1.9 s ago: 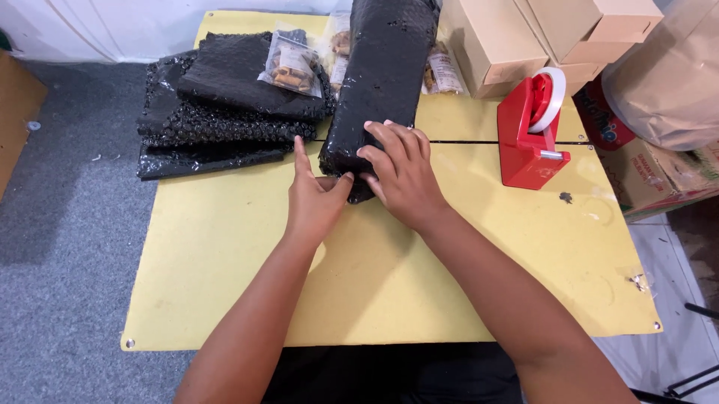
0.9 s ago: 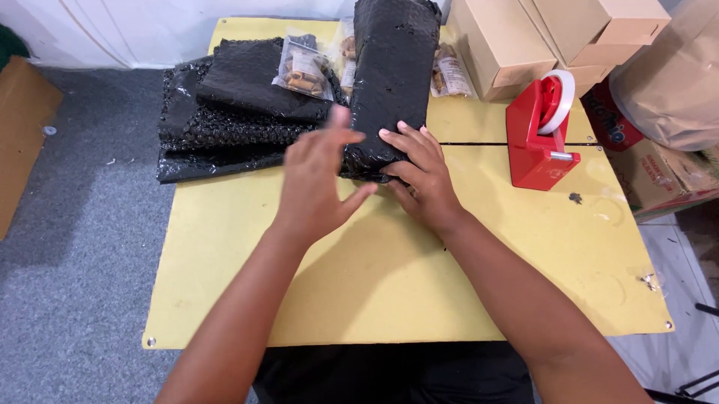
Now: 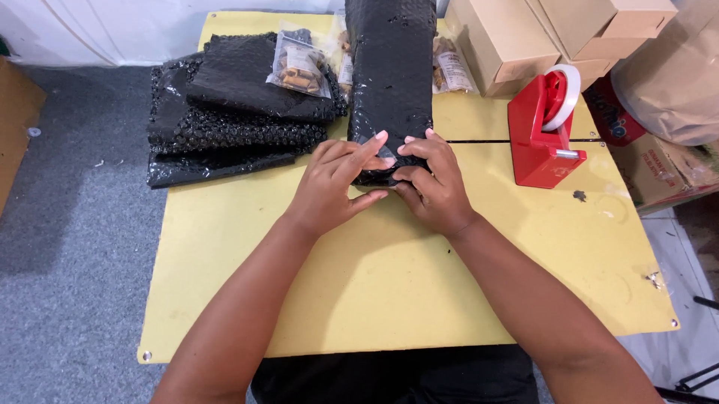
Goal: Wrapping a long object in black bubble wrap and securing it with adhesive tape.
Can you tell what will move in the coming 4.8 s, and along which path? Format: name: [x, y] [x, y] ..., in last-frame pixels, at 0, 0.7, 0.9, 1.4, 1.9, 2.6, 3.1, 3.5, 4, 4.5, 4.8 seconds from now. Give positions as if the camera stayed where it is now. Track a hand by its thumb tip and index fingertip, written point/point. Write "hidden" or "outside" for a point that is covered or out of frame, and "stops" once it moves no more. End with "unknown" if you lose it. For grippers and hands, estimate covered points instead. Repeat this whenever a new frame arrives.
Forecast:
short strip of clear tape: [384, 149] [379, 145] [380, 142] [389, 147] [390, 143] [395, 145] [450, 166] hidden hidden hidden hidden
left hand: [386, 189]/[383, 136] [389, 176]/[380, 129] [384, 175]/[378, 128] [392, 178]/[386, 131] [389, 170]/[389, 131] stops
right hand: [389, 184]/[397, 177] [392, 174]/[405, 166] [401, 166]/[404, 164] [398, 167]/[402, 166] [393, 166]/[422, 124] [398, 152]/[400, 153] [445, 154]/[451, 159] [407, 190]/[417, 184] [390, 182]/[405, 182] [390, 185]/[401, 179] [391, 179]/[402, 175]

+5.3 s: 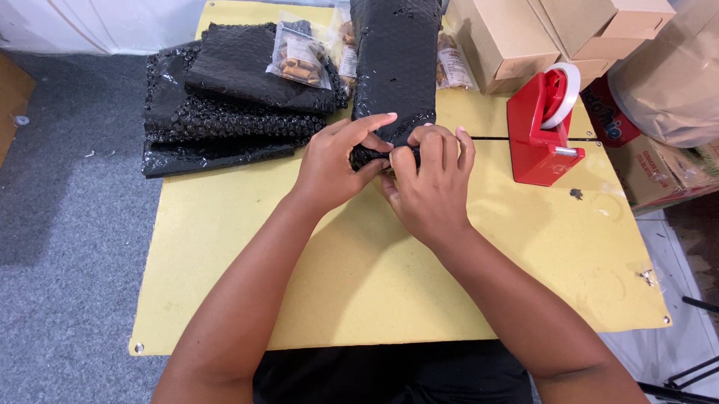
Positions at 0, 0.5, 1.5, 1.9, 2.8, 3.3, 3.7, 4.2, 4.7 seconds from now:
short strip of clear tape: hidden hidden [390, 165] [392, 163] [397, 158] [399, 154] stops
left hand: [385, 162]/[392, 118] [385, 163]/[392, 120] [385, 163]/[388, 119] [386, 162]/[387, 117] [387, 167]/[392, 122] [387, 160]/[396, 136] [389, 156]/[396, 136] [400, 166]/[392, 117] [372, 154]/[343, 104]
right hand: [391, 160]/[405, 166] [385, 163]/[401, 161] [404, 160]/[403, 159] [405, 155]/[406, 154] [410, 146]/[409, 143] [406, 143]/[422, 109] [403, 126]/[451, 59] [419, 135]/[454, 80] [427, 128]/[429, 103]

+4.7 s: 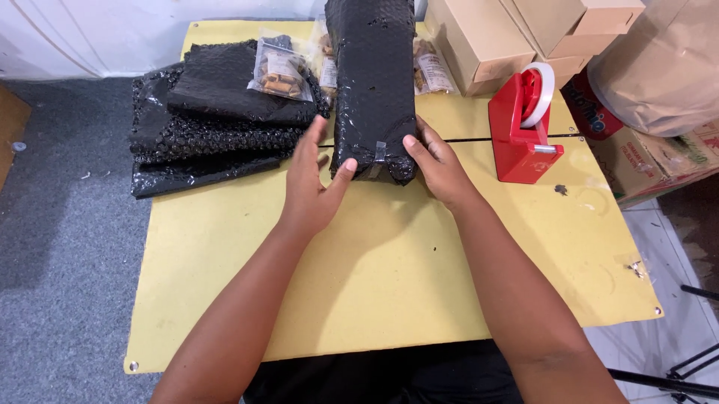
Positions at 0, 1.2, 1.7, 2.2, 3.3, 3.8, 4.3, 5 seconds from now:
long black bubble-wrapped package: [375, 83] [404, 130] [489, 69] [424, 134] [387, 117] [383, 117] [388, 106] [399, 115]
left hand: [351, 164]/[320, 117] [341, 186]/[339, 121] [339, 150]/[330, 110] [328, 64]/[341, 79] [360, 140]/[344, 109] [340, 152]/[346, 145] [338, 126]/[342, 113] [388, 143]/[364, 109]
right hand: [404, 135]/[407, 110] [456, 122]/[445, 107] [465, 121]/[507, 95] [430, 147]/[459, 107] [411, 155]/[419, 105] [406, 144]/[418, 101] [428, 138]/[440, 107] [440, 125]/[435, 114]

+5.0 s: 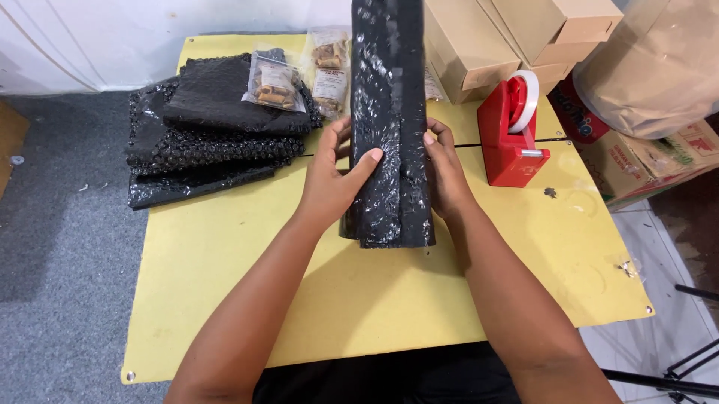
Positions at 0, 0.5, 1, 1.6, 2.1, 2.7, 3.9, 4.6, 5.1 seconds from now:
short strip of clear tape: hidden hidden hidden [538, 138] [535, 161] [534, 167] [407, 98] [425, 83] [417, 79]
left hand: [378, 150]/[354, 118] [383, 178]/[349, 126] [504, 227]/[498, 164] [526, 227]/[514, 168] [517, 229]/[509, 170] [514, 230]/[509, 170] [397, 87]/[399, 75] [413, 90]/[418, 86] [400, 90]/[408, 73]
right hand: [428, 132]/[424, 122] [426, 137]/[420, 124] [541, 140]/[531, 137] [542, 142]/[536, 142] [536, 165]/[532, 167] [536, 176]/[532, 176] [417, 99]/[404, 94] [437, 77]/[432, 73] [427, 76]/[430, 73]

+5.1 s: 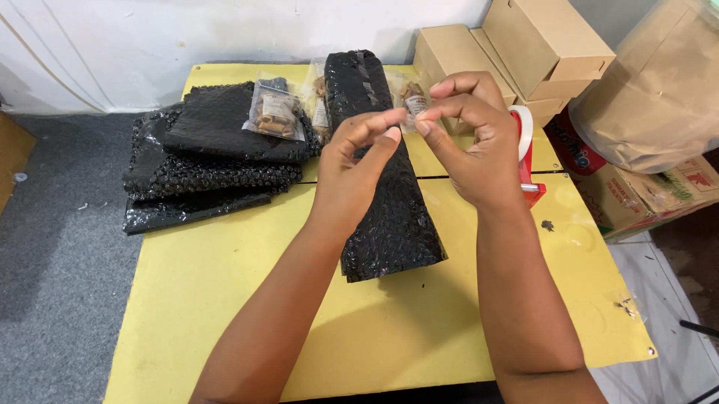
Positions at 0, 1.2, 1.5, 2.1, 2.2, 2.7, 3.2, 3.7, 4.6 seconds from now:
short strip of clear tape: [410, 122] [387, 129] [386, 124] [391, 133] [393, 134] [400, 133] [408, 144] [409, 146] [394, 136]
left hand: [393, 132]/[402, 116] [382, 126]/[387, 144] [378, 124]/[392, 133] [383, 127]/[391, 144] [384, 129]/[395, 140] [387, 133]/[401, 151] [404, 149]/[410, 142] [404, 147]/[408, 152] [384, 136]/[389, 161]
right hand: [420, 119]/[423, 117] [392, 132]/[390, 132] [393, 126]/[392, 123] [400, 132]/[397, 138] [405, 134]/[400, 140] [414, 133]/[409, 135] [411, 139]/[414, 143] [411, 141]/[418, 148] [397, 134]/[399, 131]

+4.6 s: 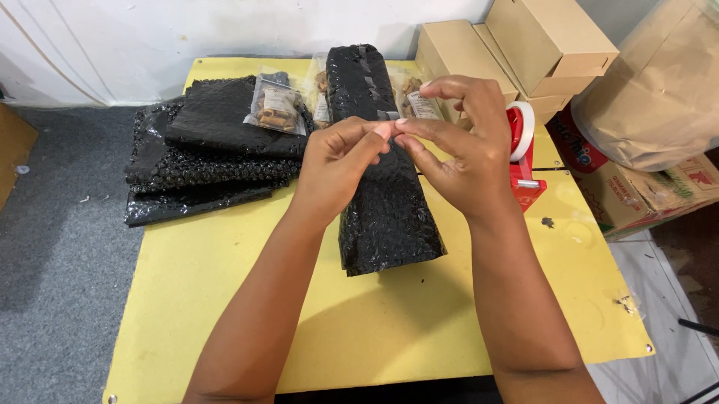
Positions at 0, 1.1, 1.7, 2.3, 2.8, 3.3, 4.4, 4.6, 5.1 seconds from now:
short strip of clear tape: [393, 129] [416, 142] [398, 155] [430, 131] [405, 154] [394, 161] [391, 164] stops
left hand: [384, 129]/[389, 154] [403, 156]/[406, 155] [388, 160]/[388, 163] [366, 132]/[362, 109] [398, 181]/[351, 113] [399, 189]/[349, 113] stops
right hand: [396, 127]/[399, 124] [422, 130]/[423, 128] [406, 149]/[404, 137] [435, 124]/[435, 127] [406, 147]/[414, 141] [398, 152]/[403, 148] [388, 156]/[391, 149] [387, 157]/[390, 149] [388, 170]/[391, 151]

